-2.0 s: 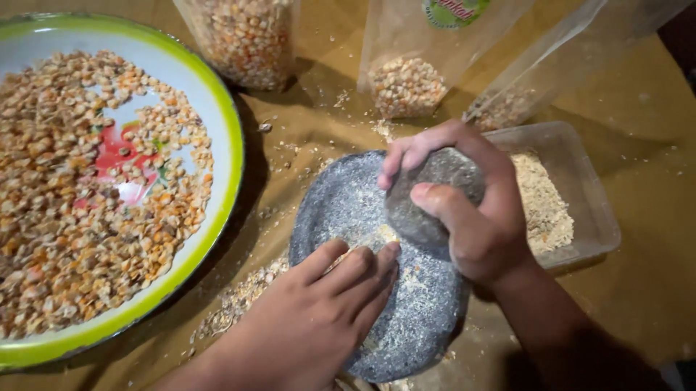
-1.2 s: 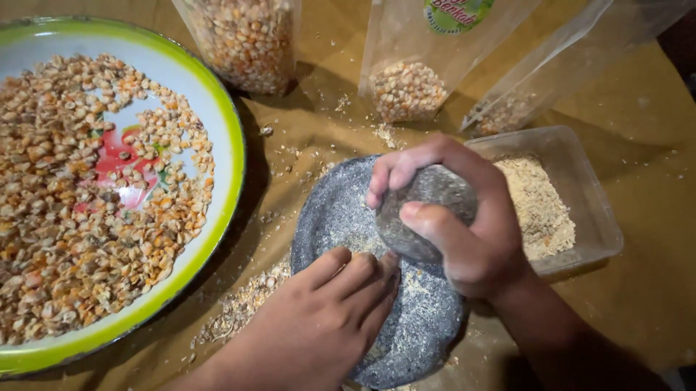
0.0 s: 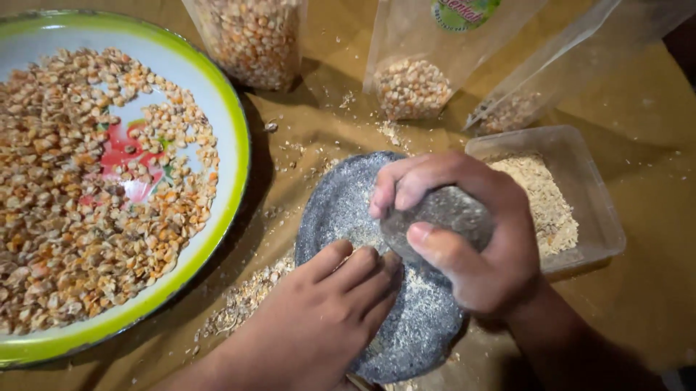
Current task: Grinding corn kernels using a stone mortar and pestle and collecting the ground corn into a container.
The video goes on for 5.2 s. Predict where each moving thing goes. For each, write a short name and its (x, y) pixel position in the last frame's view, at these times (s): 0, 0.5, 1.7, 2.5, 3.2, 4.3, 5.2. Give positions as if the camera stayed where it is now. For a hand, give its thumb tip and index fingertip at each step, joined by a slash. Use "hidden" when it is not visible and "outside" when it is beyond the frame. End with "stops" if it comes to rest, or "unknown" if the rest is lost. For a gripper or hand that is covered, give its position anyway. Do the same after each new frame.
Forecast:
gray stone pestle: (438, 223) (469, 212) (425, 225) (428, 220) (455, 218) (433, 226) (464, 225)
left hand: (385, 328)/(388, 286) (395, 372)/(390, 319) outside/(381, 315) outside/(361, 317) outside/(382, 276) outside/(378, 276) outside/(379, 273)
right hand: (411, 227)/(398, 209) (454, 220)/(441, 192) (404, 225)/(393, 211) (414, 217)/(395, 202) (443, 205)/(422, 199) (417, 218)/(397, 207) (458, 224)/(436, 205)

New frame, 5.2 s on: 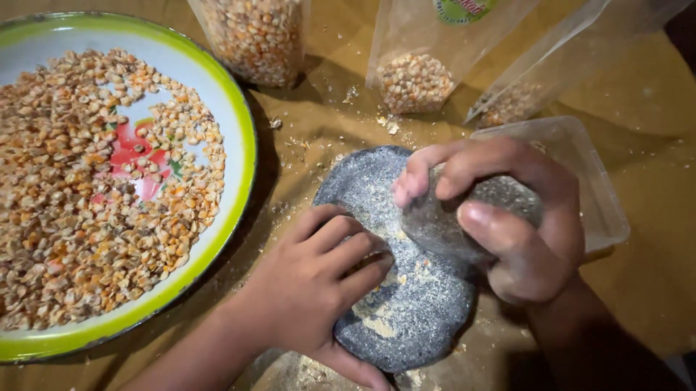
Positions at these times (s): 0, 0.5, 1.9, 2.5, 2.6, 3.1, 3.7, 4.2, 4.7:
gray stone pestle: (470, 214) (455, 220) (451, 222) (431, 225) (436, 223) (458, 224) (431, 225) (445, 219) (434, 221)
left hand: outside/(386, 265) outside/(387, 266) outside/(386, 267) outside/(382, 268) outside/(383, 269) outside/(385, 265) outside/(382, 268) outside/(395, 259) (402, 379)/(388, 258)
right hand: (465, 213)/(442, 195) (439, 221)/(416, 209) (434, 222)/(413, 209) (404, 221)/(394, 219) (412, 218)/(398, 215) (433, 222)/(416, 215) (405, 219)/(398, 221) (425, 210)/(409, 210) (409, 214)/(401, 214)

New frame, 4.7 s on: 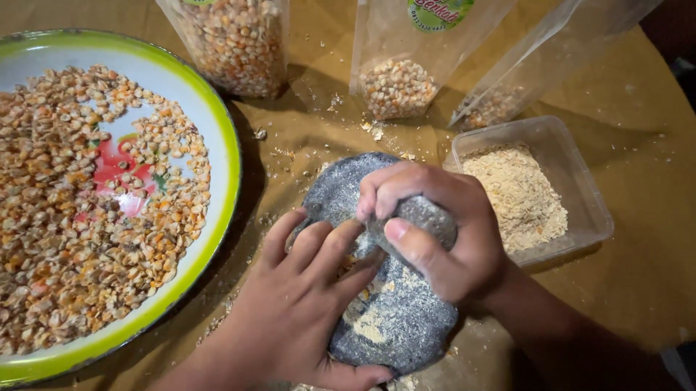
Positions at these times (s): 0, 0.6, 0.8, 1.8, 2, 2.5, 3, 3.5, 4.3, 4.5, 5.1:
gray stone pestle: (413, 227) (419, 228) (411, 232) (412, 238) (422, 234) (430, 208) (429, 210) (427, 217) (402, 239) (420, 232) (410, 224)
left hand: (390, 385)/(375, 264) (374, 360)/(360, 280) (367, 360)/(354, 285) (351, 327)/(347, 256) (357, 332)/(346, 261) (386, 376)/(376, 268) (384, 385)/(374, 262) (380, 389)/(376, 255) outside/(337, 269) outside/(337, 269) outside/(355, 239)
right hand: (388, 222)/(381, 221) (400, 223)/(382, 222) (393, 230)/(375, 225) (393, 239)/(376, 233) (404, 230)/(384, 225) (419, 196)/(400, 190) (412, 205)/(396, 194) (415, 218)/(399, 205) (387, 250)/(372, 239) (407, 237)/(389, 229) (389, 230)/(381, 220)

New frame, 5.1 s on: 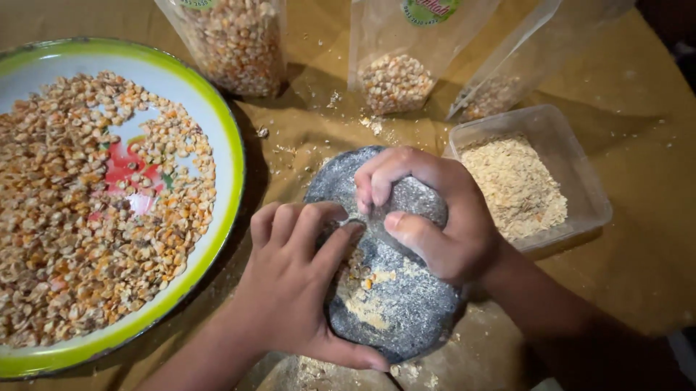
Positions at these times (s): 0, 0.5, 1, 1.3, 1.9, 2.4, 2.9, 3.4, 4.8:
gray stone pestle: (407, 211) (414, 214) (413, 229) (411, 224) (393, 225) (408, 222) (417, 211) (399, 218) (408, 212)
left hand: (383, 378)/(356, 229) (380, 382)/(372, 240) (370, 387)/(359, 219) (370, 386)/(358, 217) (370, 386)/(353, 231) (373, 385)/(349, 229) (375, 382)/(369, 232) (383, 380)/(363, 268) (374, 389)/(342, 260)
right hand: (387, 217)/(379, 208) (395, 211)/(389, 202) (394, 233)/(386, 223) (392, 235)/(380, 224) (376, 233)/(363, 223) (391, 230)/(382, 216) (397, 215)/(382, 199) (381, 219)/(376, 212) (394, 213)/(387, 200)

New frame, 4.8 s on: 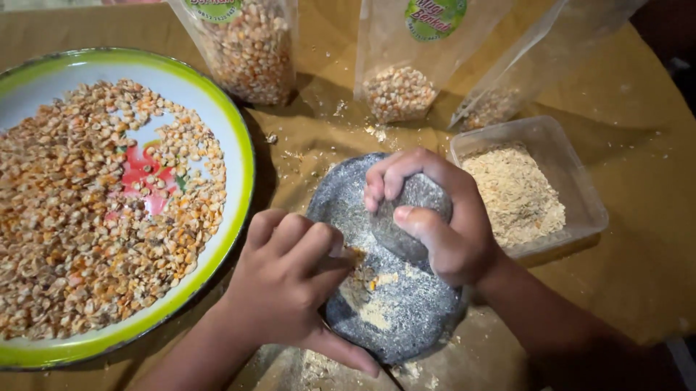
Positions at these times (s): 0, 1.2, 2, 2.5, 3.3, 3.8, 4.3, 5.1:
gray stone pestle: (411, 214) (409, 223) (428, 201) (407, 221) (416, 215) (414, 214) (428, 217) (415, 217)
left hand: (377, 385)/(348, 260) (373, 383)/(361, 260) (375, 377)/(368, 255) (380, 378)/(349, 277) (383, 381)/(347, 279) (379, 382)/(359, 245) (386, 373)/(370, 256) (382, 380)/(358, 254)
right hand: (398, 215)/(391, 203) (395, 236)/(397, 221) (414, 202)/(415, 190) (393, 230)/(394, 218) (403, 222)/(403, 206) (400, 230)/(397, 214) (412, 231)/(412, 212) (401, 231)/(397, 215)

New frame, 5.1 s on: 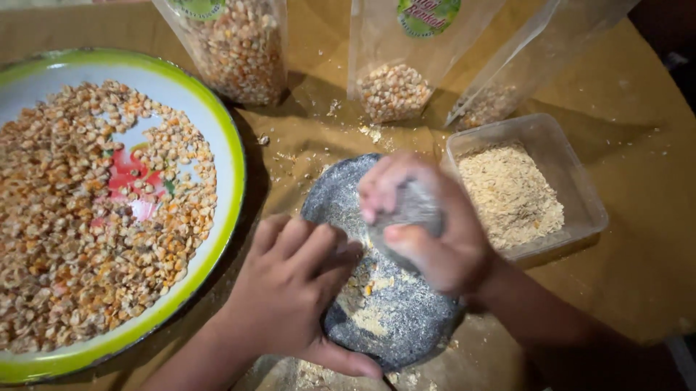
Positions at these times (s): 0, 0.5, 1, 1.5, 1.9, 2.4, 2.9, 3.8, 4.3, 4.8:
gray stone pestle: (406, 220) (407, 202) (399, 228) (390, 222) (399, 221) (394, 246) (398, 235) (399, 223) (406, 230) (415, 197)
left hand: (375, 388)/(349, 258) (375, 380)/(366, 255) (380, 379)/(343, 279) (379, 381)/(352, 277) (379, 381)/(360, 247) (382, 377)/(350, 273) (382, 376)/(364, 270) (381, 390)/(340, 250) (394, 386)/(321, 287) (383, 379)/(352, 262)
right hand: (392, 235)/(387, 218) (398, 209)/(394, 188) (386, 251)/(386, 230) (382, 240)/(381, 222) (389, 234)/(382, 220) (377, 267)/(376, 250) (386, 253)/(380, 237) (387, 239)/(387, 220) (391, 247)/(398, 226) (404, 204)/(392, 181)

